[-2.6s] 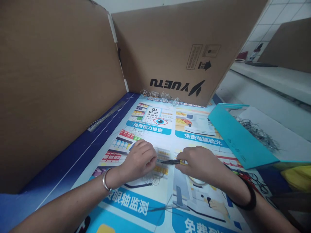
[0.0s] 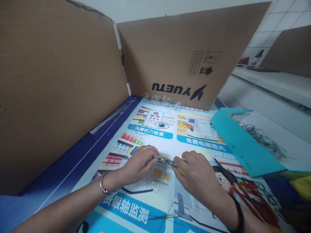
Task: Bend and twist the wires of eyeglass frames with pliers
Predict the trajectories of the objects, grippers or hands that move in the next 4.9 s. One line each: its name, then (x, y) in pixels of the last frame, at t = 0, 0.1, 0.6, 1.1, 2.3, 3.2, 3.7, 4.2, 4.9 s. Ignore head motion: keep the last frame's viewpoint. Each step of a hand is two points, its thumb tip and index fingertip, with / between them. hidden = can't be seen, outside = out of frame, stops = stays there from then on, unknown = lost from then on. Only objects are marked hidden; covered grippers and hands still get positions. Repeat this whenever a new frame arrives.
yellow-handled needle-nose pliers: (175, 165) (175, 165) (175, 165) (174, 164) (175, 164) (175, 164) (183, 157) (192, 156) (198, 153)
looped thin wire frame: (155, 178) (155, 178) (155, 178) (155, 178) (156, 177) (157, 176) (159, 169) (158, 164) (161, 157)
left hand: (157, 158)/(159, 161) (157, 158)/(159, 161) (156, 159)/(158, 162) (155, 159)/(157, 162) (155, 159)/(157, 162) (155, 159)/(157, 162) (153, 157)/(156, 159) (156, 156)/(158, 157) (158, 148)/(160, 151)
right hand: (175, 165)/(177, 165) (175, 166)/(177, 165) (175, 165)/(175, 163) (174, 166)/(174, 162) (175, 165)/(176, 164) (176, 165)/(178, 165) (181, 159)/(183, 155) (191, 157)/(191, 154) (197, 155)/(194, 149)

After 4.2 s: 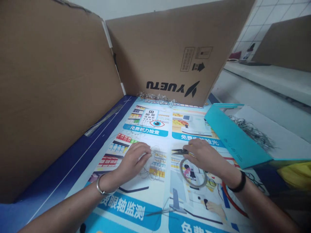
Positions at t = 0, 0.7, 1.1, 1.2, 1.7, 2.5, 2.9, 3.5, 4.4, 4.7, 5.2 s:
yellow-handled needle-nose pliers: (187, 152) (192, 149) stops
looped thin wire frame: (152, 162) (156, 155) (160, 122) (162, 122) (160, 121) (158, 119) (141, 123) (135, 129) (134, 132) (134, 133) (136, 127)
left hand: (150, 154)/(152, 156) (153, 146)/(154, 149) (157, 121)/(157, 123) (159, 119)/(159, 122) (158, 119)/(158, 121) (156, 116)/(155, 117) (137, 120)/(136, 122) (130, 125)/(129, 123) (131, 129)/(130, 128) (131, 129)/(130, 127) (133, 123)/(132, 124)
right hand: (185, 153)/(185, 150) (191, 151)/(189, 145) (191, 151)/(188, 146) (191, 151)/(188, 145) (191, 150)/(188, 144) (191, 150)/(188, 144) (191, 151)/(187, 144) (196, 153)/(189, 144) stops

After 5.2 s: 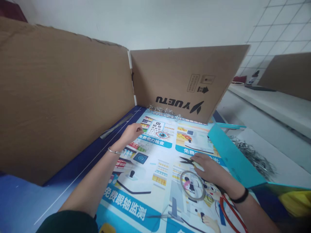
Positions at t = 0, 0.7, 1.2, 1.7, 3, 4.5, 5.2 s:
looped thin wire frame: (145, 136) (150, 142) (150, 143) (148, 149) (152, 156) (158, 155) (158, 155)
short thin wire piece: hidden hidden hidden hidden hidden (160, 204) (161, 192)
left hand: (143, 132)/(141, 133) (145, 136)/(145, 139) (146, 138)/(144, 140) (144, 147)/(144, 149) (146, 166)/(149, 154) (151, 198)/(151, 197) (152, 194)/(151, 198)
right hand: (197, 168)/(191, 159) (197, 167)/(191, 159) (164, 152)/(165, 140) (153, 148)/(153, 141) (177, 172)/(177, 171) (173, 202)/(172, 206) (169, 198)/(167, 203)

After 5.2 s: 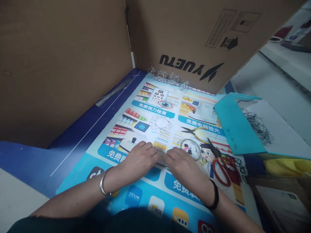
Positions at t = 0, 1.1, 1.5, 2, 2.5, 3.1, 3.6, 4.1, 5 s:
short thin wire piece: (162, 156) (158, 147) (159, 149) (160, 149) (159, 149) (154, 139) (154, 138) hidden hidden
left hand: (154, 157)/(152, 161) (152, 148)/(154, 152) (156, 149)/(156, 151) (158, 148)/(156, 150) (157, 149)/(155, 151) (151, 140)/(151, 142) (150, 139)/(151, 141) (153, 144)/(154, 146) (154, 161)/(152, 165)
right hand: (169, 160)/(168, 164) (163, 151)/(161, 153) (160, 151)/(161, 151) (159, 151)/(161, 151) (161, 151)/(161, 151) (170, 167)/(167, 169) (168, 168)/(164, 171) (166, 160)/(166, 165) (167, 161)/(168, 167)

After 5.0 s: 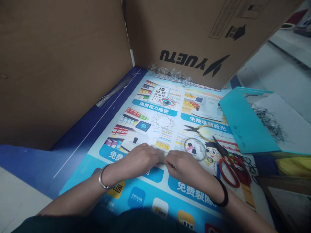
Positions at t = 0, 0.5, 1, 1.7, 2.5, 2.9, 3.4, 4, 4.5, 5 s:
short thin wire piece: (162, 162) (164, 157) (164, 152) (164, 150) (164, 150) (154, 139) (152, 130) hidden hidden hidden
left hand: (156, 161)/(155, 166) (158, 158)/(157, 163) (154, 155)/(156, 159) (160, 152)/(159, 154) (162, 151)/(160, 153) (151, 139)/(150, 140) (148, 133)/(150, 135) (156, 153)/(157, 158) (153, 152)/(155, 156) (157, 152)/(158, 156)
right hand: (170, 162)/(171, 168) (174, 162)/(170, 166) (173, 156)/(169, 159) (165, 152)/(166, 153) (164, 151)/(166, 151) (172, 155)/(171, 159) (172, 162)/(169, 165) (173, 157)/(171, 160) (174, 157)/(169, 160) (175, 157)/(169, 158)

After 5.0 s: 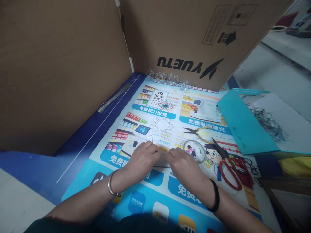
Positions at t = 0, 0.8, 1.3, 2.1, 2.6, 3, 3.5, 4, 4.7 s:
short thin wire piece: (163, 152) (162, 153) (162, 146) hidden hidden hidden hidden hidden hidden
short thin wire piece: hidden hidden hidden hidden (165, 167) (165, 165) (164, 158) (163, 153) (162, 154)
left hand: (156, 155)/(157, 159) (161, 153)/(159, 155) (156, 152)/(158, 146) (152, 163)/(155, 165) (155, 162)/(156, 166) (153, 162)/(161, 164) (158, 163)/(157, 165) (151, 156)/(156, 159) (162, 153)/(158, 155)
right hand: (174, 160)/(168, 161) (163, 155)/(163, 155) (169, 149)/(167, 150) (173, 165)/(172, 169) (175, 165)/(174, 170) (174, 163)/(175, 169) (173, 164)/(167, 164) (170, 158)/(168, 164) (163, 156)/(164, 156)

